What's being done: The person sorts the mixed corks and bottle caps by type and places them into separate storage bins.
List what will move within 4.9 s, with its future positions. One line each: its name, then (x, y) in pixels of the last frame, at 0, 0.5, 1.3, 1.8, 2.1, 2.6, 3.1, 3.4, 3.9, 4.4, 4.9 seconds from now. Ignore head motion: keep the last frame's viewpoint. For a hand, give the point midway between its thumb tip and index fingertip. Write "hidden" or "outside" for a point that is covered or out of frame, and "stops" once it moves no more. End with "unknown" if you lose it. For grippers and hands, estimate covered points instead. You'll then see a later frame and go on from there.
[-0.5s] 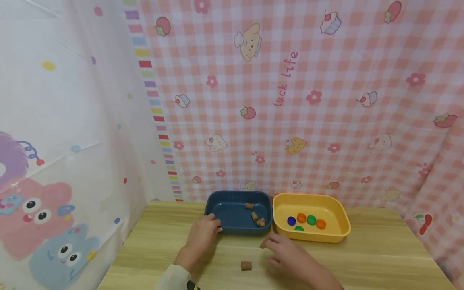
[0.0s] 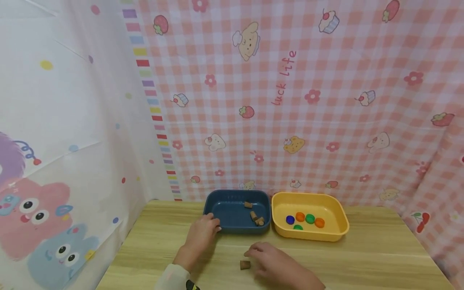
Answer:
right hand: (247, 259) (238, 264) (239, 265) (240, 265) (241, 266) (244, 253) (250, 239) (250, 231) (249, 220) (247, 213) (246, 213)

